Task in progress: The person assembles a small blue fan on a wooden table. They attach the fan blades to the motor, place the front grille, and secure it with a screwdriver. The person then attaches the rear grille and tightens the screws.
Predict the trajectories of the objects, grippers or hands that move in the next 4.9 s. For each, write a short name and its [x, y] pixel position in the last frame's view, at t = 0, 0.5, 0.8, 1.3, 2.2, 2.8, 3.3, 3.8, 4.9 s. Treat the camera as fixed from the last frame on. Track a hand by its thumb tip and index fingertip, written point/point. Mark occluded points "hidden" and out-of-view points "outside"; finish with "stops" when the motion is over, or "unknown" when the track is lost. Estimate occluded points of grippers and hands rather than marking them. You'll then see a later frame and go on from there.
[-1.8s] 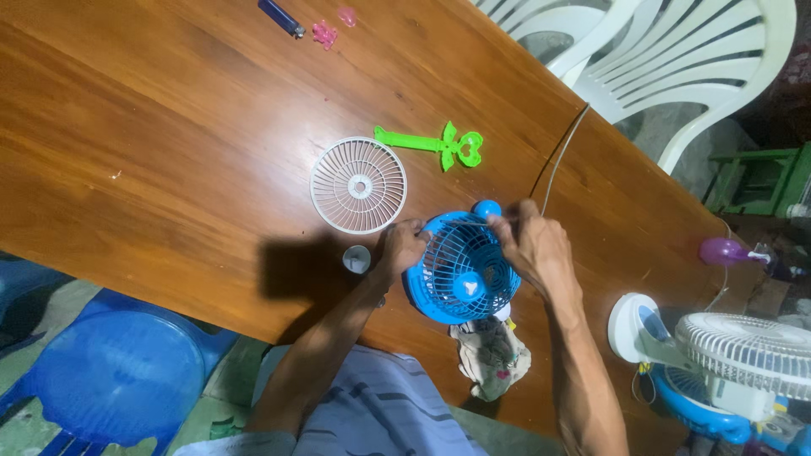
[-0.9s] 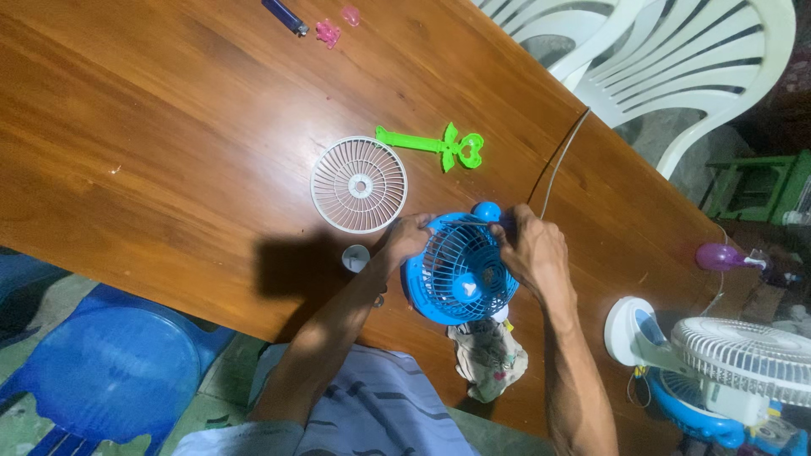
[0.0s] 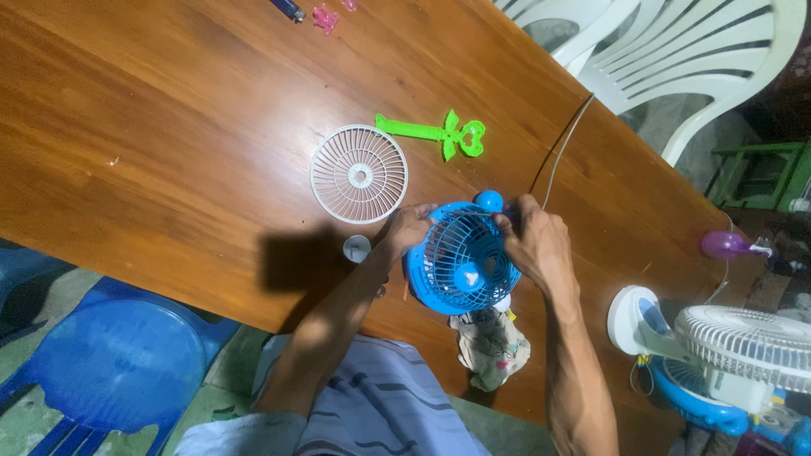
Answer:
small blue fan: [464, 256] [465, 258] [464, 258] [463, 258] [461, 257] [467, 254] [483, 275] [471, 257] [478, 225]
screwdriver with purple and red handle: [495, 215] [497, 217] [498, 217] [497, 217] [498, 216] [587, 263] [527, 303] [524, 250] [503, 276]
left hand: [434, 217]/[434, 203] [434, 220]/[434, 206] [434, 219]/[435, 206] [433, 219]/[432, 206] [429, 218]/[429, 206] [415, 236]/[408, 221] [462, 293]/[422, 262] [474, 286]/[417, 255] [449, 201]/[427, 179]
right hand: [498, 215]/[512, 214] [500, 218]/[515, 216] [500, 218]/[514, 219] [498, 218]/[511, 215] [497, 217]/[508, 217] [629, 260]/[601, 263] [571, 277]/[544, 279] [514, 252]/[513, 252] [495, 272]/[492, 273]

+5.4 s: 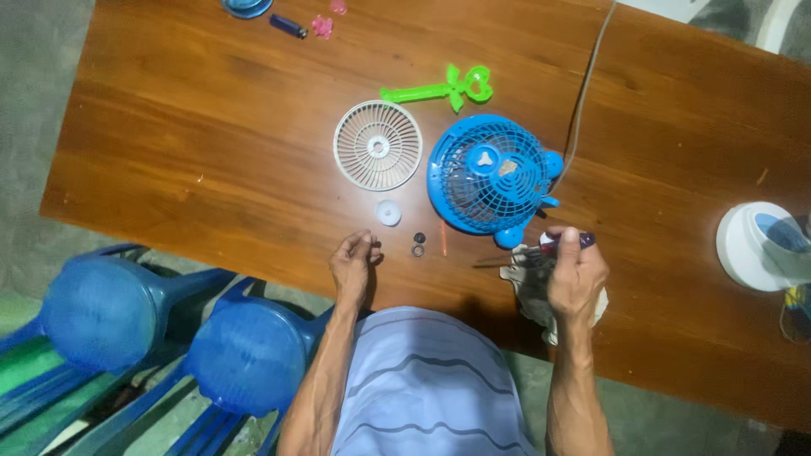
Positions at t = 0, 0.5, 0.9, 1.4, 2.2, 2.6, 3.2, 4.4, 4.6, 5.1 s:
screwdriver with purple and red handle: [547, 246] [454, 238] [433, 230] [433, 230] [433, 231] [436, 232] [438, 234] [421, 234] [421, 235] [441, 238]
left hand: [367, 237]/[371, 233] [391, 241]/[367, 217] [399, 234]/[382, 204] [389, 233]/[382, 203] [386, 234]/[382, 204] [385, 235]/[382, 205] [383, 234]/[382, 205] [387, 231]/[379, 202] [387, 231]/[379, 202] [384, 234]/[369, 200]
right hand: [571, 229]/[554, 232] [473, 240]/[475, 236] [449, 232]/[454, 227] [444, 233]/[451, 226] [443, 234]/[448, 226] [447, 236]/[449, 228] [451, 239]/[452, 231] [431, 242]/[437, 231] [427, 240]/[435, 229] [464, 245]/[464, 238]

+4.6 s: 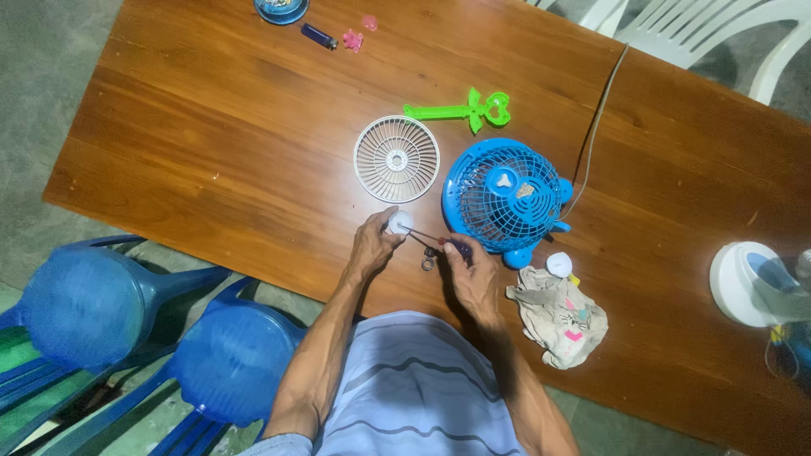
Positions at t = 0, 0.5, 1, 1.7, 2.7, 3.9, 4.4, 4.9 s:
screwdriver with purple and red handle: [440, 241] [459, 245] [487, 253] [479, 254] [534, 275] [531, 273] [533, 264] [524, 263]
left hand: [403, 237]/[395, 208] [400, 239]/[387, 205] [408, 230]/[421, 232] [403, 229]/[412, 231] [457, 251]/[461, 247] [459, 246]/[461, 240] stops
right hand: [447, 246]/[454, 236] [482, 253]/[481, 246] [536, 265]/[523, 264] [522, 263]/[509, 265] [571, 287]/[559, 287] [562, 282]/[552, 282] [550, 267]/[549, 266] [541, 267]/[545, 263]

